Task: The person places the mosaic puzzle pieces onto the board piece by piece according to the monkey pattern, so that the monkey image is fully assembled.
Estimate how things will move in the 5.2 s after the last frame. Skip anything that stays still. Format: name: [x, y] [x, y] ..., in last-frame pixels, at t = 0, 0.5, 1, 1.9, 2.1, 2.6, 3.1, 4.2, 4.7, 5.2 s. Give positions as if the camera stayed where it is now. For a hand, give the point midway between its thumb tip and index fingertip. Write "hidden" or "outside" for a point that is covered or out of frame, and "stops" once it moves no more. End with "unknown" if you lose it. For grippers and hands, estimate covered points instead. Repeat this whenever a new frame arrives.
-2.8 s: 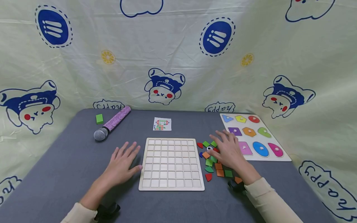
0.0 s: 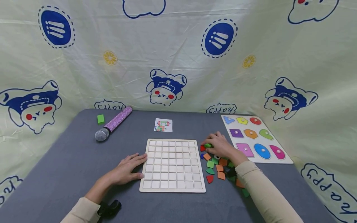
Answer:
red quarter-circle tile: [202, 148] [203, 149] [199, 147] [176, 147] [172, 147] [162, 148] [159, 149] stops
right hand: [209, 147] [210, 148] [206, 148] [185, 147] [181, 147] [171, 147] [168, 148] [174, 146] [195, 146] [210, 145]

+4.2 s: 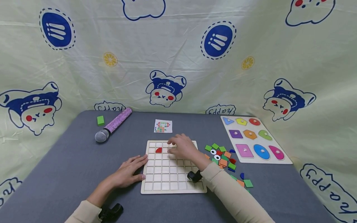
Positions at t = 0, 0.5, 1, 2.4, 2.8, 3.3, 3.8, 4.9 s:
green square tile: [208, 148] [208, 148] [208, 148] [206, 148] [196, 147] [179, 147] [167, 150] [166, 150]
right hand: [174, 147] [194, 146] [210, 146] [213, 147] [203, 147] [186, 146] [174, 149] [173, 150]

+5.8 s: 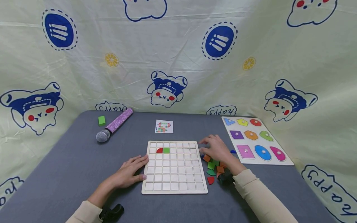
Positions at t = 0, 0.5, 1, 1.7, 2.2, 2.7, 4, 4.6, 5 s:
green square tile: [216, 146] [215, 146] [216, 147] [215, 146] [206, 145] [186, 148] [173, 150] stops
right hand: [206, 146] [221, 145] [223, 146] [223, 146] [212, 145] [193, 148] [180, 150] [192, 146] [211, 144]

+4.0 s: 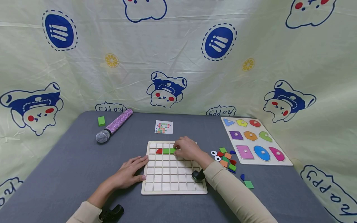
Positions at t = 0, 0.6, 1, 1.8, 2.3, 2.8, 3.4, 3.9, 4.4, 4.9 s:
green square tile: [223, 150] [223, 150] [222, 150] [222, 150] [221, 148] [222, 148] [205, 148] [186, 151] [181, 151] [179, 151]
right hand: [180, 150] [191, 146] [211, 144] [227, 148] [226, 147] [227, 148] [212, 148] [194, 151] [187, 151] [186, 151]

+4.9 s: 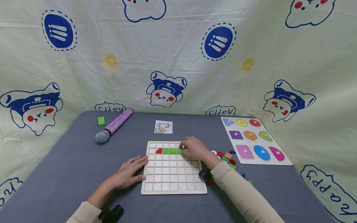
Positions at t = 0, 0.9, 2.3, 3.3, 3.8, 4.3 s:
red quarter-circle tile: [220, 154] hidden [220, 153] [213, 151] stops
right hand: [186, 150] [204, 146] [228, 155] [218, 151] stops

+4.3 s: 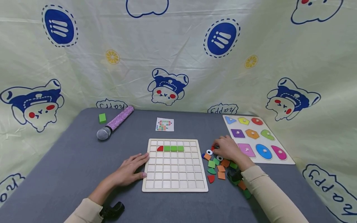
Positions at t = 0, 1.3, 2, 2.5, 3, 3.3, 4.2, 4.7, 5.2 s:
red quarter-circle tile: [213, 148] [186, 148] stops
small blue semicircle tile: [203, 155] [203, 155] [203, 155] [203, 155] [203, 155] [203, 155] [196, 154] [173, 157] [158, 154]
right hand: [218, 149] [192, 148] [192, 148] [202, 148] [208, 155] [209, 155] [202, 155] [180, 156] [166, 154]

